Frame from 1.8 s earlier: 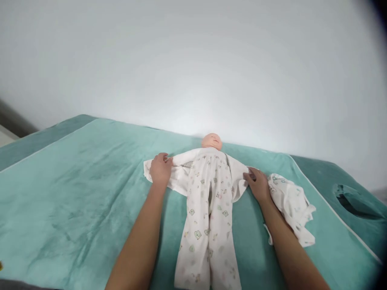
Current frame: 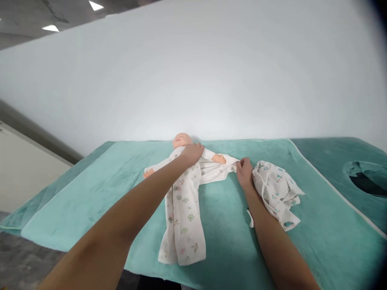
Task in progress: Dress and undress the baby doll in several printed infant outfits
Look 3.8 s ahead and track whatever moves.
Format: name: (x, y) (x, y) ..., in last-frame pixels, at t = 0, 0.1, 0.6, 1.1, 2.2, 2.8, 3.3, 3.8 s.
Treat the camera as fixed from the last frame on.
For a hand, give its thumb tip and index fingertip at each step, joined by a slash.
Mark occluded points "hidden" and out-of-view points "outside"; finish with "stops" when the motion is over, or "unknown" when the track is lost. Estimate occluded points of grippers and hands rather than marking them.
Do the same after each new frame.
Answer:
baby doll: (183, 169) (182, 169) (190, 172) (193, 166) stops
cream printed baby pants: (183, 213) (183, 213) (183, 213) (185, 211) (183, 214) (184, 219) (184, 222) (184, 227)
left hand: (198, 153)/(201, 151) (201, 153)/(199, 150) (196, 158)/(200, 155) (180, 169)/(177, 162) (171, 185)/(175, 174) (173, 183)/(174, 181) (170, 187)/(171, 186) (176, 206)/(173, 202)
right hand: (239, 162)/(239, 163) (238, 162)/(238, 163) (237, 165)/(235, 159) (194, 167)/(201, 159) (196, 167)/(204, 173) (195, 188)/(200, 180) (194, 184)/(201, 188) (196, 200)/(200, 201)

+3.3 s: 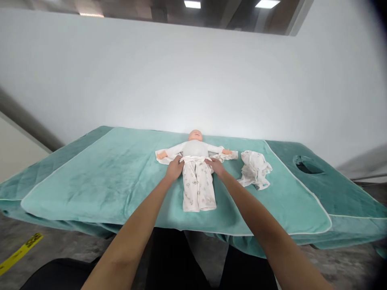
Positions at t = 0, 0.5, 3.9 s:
cream printed baby pants: (198, 184) (198, 189) (175, 193)
left hand: (185, 162)/(184, 162) (190, 175)/(187, 174) (193, 155)/(190, 158)
right hand: (204, 160)/(208, 164) (205, 171)/(208, 173) (201, 140)/(207, 138)

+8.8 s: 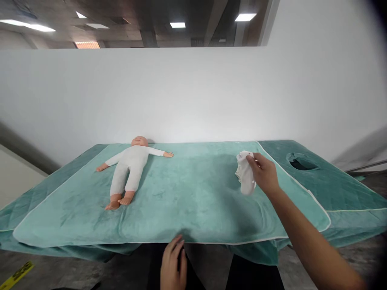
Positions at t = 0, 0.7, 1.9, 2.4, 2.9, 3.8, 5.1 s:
white baby shirt with teal prints: (246, 172) (235, 207) (152, 216) (164, 231) (185, 224) (201, 181) (197, 165)
white baby pants with teal prints: hidden hidden (232, 212) (253, 207) (282, 201) stops
left hand: (184, 251)/(185, 239) (190, 207)/(188, 210) (110, 211)/(100, 203) (130, 221)/(130, 210) (175, 208)/(184, 192) (163, 167)/(163, 167) (179, 181)/(184, 176)
right hand: (248, 157)/(249, 163) (270, 146)/(267, 159) (240, 226)/(230, 206) unknown

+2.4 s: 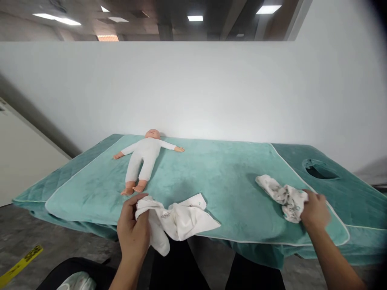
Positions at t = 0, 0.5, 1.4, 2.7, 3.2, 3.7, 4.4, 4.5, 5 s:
white baby shirt with teal prints: (175, 219) (198, 217) (211, 175) (208, 159) (210, 162) (208, 164) (207, 160) (206, 156) (204, 158)
white baby pants with teal prints: (260, 210) (293, 208) stops
left hand: (146, 205)/(146, 195) (188, 199)/(197, 186) (177, 160)/(177, 160) (189, 175)/(194, 170) (187, 176)/(190, 177) (175, 157)/(174, 161) (166, 150)/(164, 149) (168, 152)/(165, 149) (187, 159)/(188, 157)

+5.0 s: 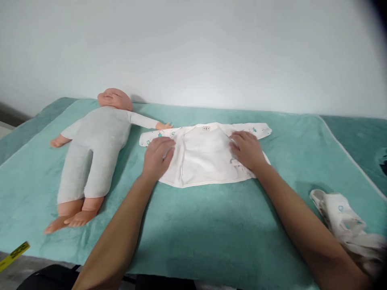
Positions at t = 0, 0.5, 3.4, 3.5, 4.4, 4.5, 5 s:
baby doll: (100, 139) (100, 139) (221, 164) (219, 161) (216, 155) (218, 155) (221, 158)
white baby shirt with teal prints: (206, 155) (212, 162) (170, 201) (170, 201) (157, 179) (154, 181) (127, 189)
left hand: (175, 152)/(176, 148) (187, 184)/(191, 179) (210, 161)/(207, 159) (192, 146)/(192, 150) (173, 141)/(171, 143) (171, 138)/(168, 140) (171, 137)/(173, 136)
right hand: (231, 145)/(227, 141) (250, 182)/(249, 175) (240, 148)/(231, 148) (238, 147)/(231, 146) (170, 156)/(174, 146) (172, 154)/(176, 144) (183, 142)/(185, 139)

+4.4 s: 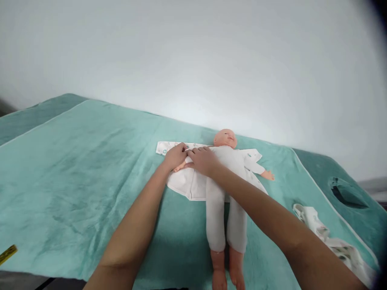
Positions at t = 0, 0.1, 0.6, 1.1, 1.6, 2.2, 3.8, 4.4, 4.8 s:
baby doll: (227, 168) (229, 168) (230, 171) (232, 176) (225, 166) (228, 165) (223, 161) (219, 165) (211, 166)
white baby shirt with teal prints: (192, 181) (194, 182) (196, 181) (199, 179) (204, 171) (249, 148) (281, 168) (258, 179) (268, 177)
left hand: (189, 152)/(187, 153) (189, 149)/(186, 151) (197, 148)/(195, 147) (206, 153)/(204, 152) (203, 149)/(200, 154) (226, 136)/(225, 138) (239, 157)/(244, 142) (234, 148)/(237, 144) (228, 148)/(229, 148)
right hand: (186, 164)/(189, 156) (188, 163)/(191, 155) (197, 154)/(198, 152) (214, 157)/(213, 150) (233, 161)/(232, 157) (233, 162)/(230, 154) (231, 163)/(223, 152) (238, 162)/(242, 166) unknown

